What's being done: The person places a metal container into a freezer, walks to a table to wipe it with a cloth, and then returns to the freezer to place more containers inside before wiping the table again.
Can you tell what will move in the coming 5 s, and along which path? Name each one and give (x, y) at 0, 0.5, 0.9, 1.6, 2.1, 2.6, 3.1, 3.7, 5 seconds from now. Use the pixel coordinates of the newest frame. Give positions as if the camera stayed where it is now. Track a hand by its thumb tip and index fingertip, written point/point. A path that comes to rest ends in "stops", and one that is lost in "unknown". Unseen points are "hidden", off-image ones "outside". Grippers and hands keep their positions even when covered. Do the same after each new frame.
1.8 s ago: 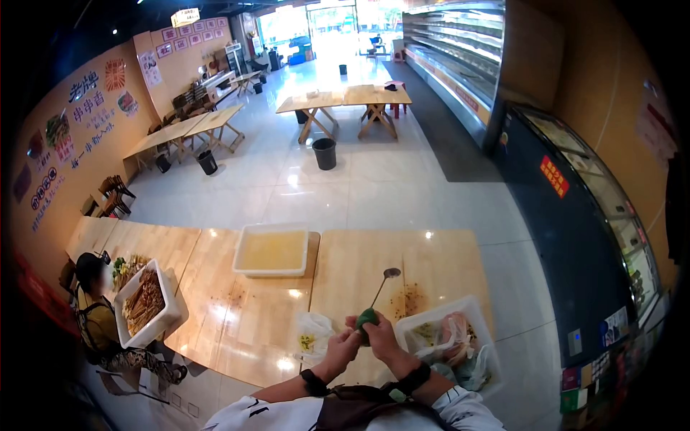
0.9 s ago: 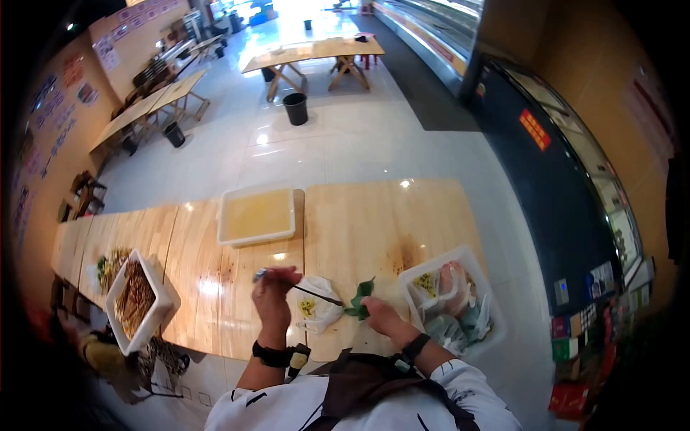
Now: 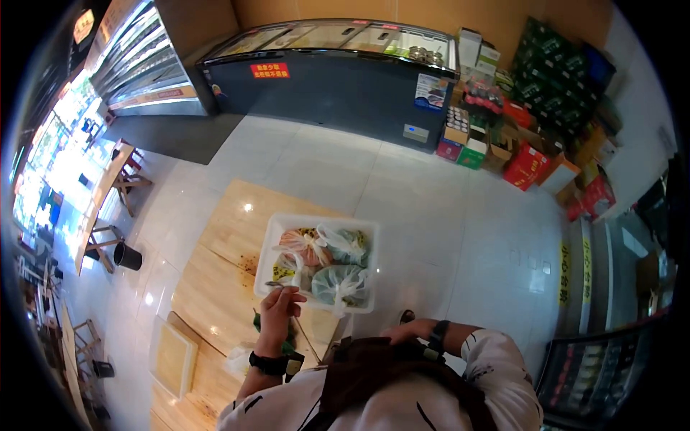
small long-handled metal ladle: (292, 311) (432, 219) (445, 155) (443, 66) (425, 41) (405, 11) (407, 17) (419, 42) (423, 47)
left hand: (287, 286)/(298, 288) (412, 195)/(419, 197) (424, 141)/(429, 141) (445, 77)/(447, 79) (423, 43)/(426, 48) (402, 14)/(404, 17) (405, 20)/(407, 23) (418, 44)/(420, 48) (423, 50)/(424, 53)
right hand: (384, 345)/(378, 345) (459, 252)/(448, 252) (460, 176)/(452, 186) (456, 80)/(453, 84) (446, 50)/(442, 52) (441, 18)/(440, 19) (439, 41)/(440, 42) (426, 51)/(429, 54) (437, 49)/(439, 50)

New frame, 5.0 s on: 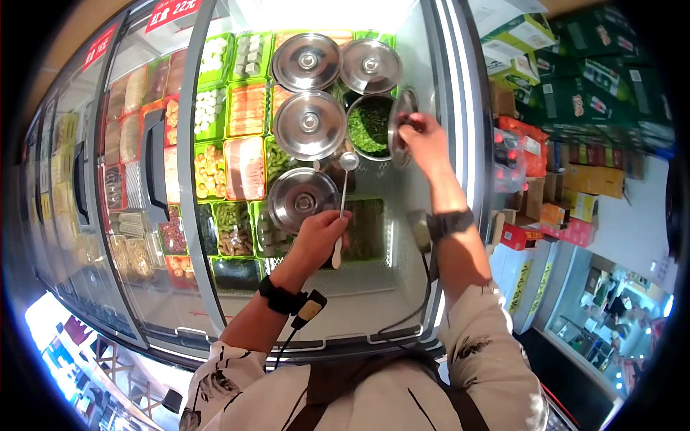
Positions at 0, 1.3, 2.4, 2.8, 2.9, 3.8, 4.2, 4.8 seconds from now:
small long-handled metal ladle: (343, 208) hidden (350, 168) (350, 168) (350, 168) (350, 168) hidden hidden
round steel pot lid: (403, 127) (384, 146) (376, 125) stops
left hand: (345, 214)/(351, 213) (383, 163)/(384, 171) (337, 203)/(359, 211) (332, 204)/(353, 210) (331, 207)/(352, 212) (333, 214)/(349, 217) (330, 218)/(346, 220) (325, 256)/(335, 249)
right hand: (404, 126)/(408, 116) (385, 144)/(401, 135) (372, 72)/(386, 74) (373, 71)/(379, 68) (368, 79)/(369, 74) (387, 81)/(386, 84) (386, 108)/(381, 101) (398, 122)/(392, 115)

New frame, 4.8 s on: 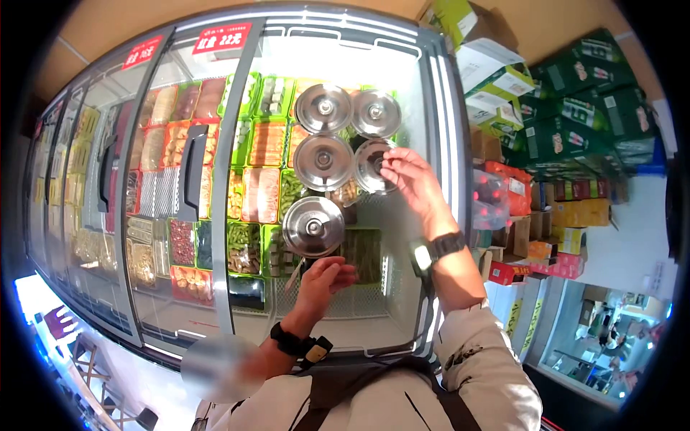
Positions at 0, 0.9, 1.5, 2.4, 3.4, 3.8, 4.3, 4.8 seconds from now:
sliding glass freezer door: (176, 178) (176, 178) (176, 178) (181, 186) (252, 188) (308, 184) (274, 223) (271, 314)
left hand: (335, 261)/(343, 258) (322, 413)/(322, 406) outside outside outside outside outside outside
right hand: (398, 157)/(394, 152) (449, 304)/(456, 278) (202, 315)/(197, 278) (181, 221)/(173, 195) (282, 223)/(284, 213) (345, 221)/(346, 210) (336, 295)/(335, 280) (313, 411)/(309, 401)

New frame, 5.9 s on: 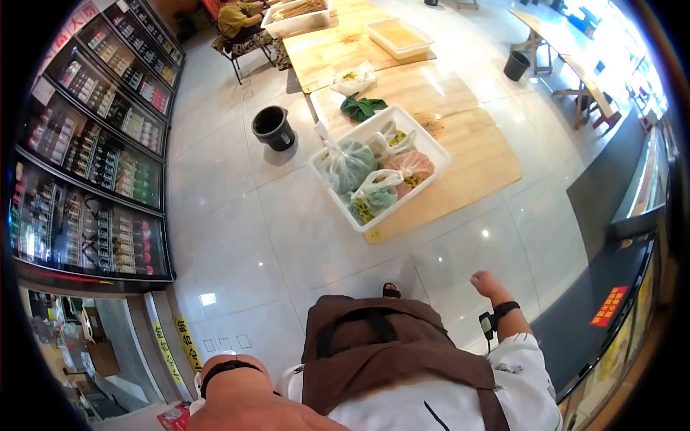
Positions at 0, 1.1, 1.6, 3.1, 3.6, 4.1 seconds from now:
white plastic bag with yellow print: (354, 79) (354, 79) (354, 79) (349, 80) (278, 31) (281, 35)
right hand: (472, 277)/(473, 277) (394, 200)/(399, 203) (328, 99)/(336, 102) (342, 78)/(347, 74) (275, 34)/(280, 26) (347, 85)/(362, 89)

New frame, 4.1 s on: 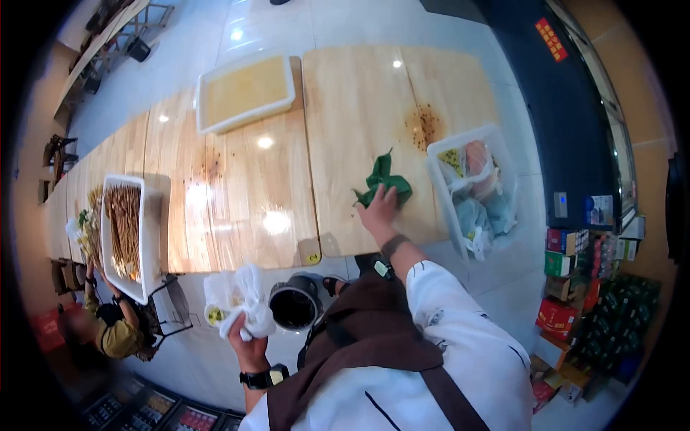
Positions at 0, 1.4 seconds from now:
green cloth: (385, 185) (395, 67)
white plastic bag with yellow print: (237, 302) (281, 226)
left hand: (240, 313)/(241, 297) (280, 230)/(276, 227)
right hand: (357, 202)/(378, 182) (387, 63)/(387, 56)

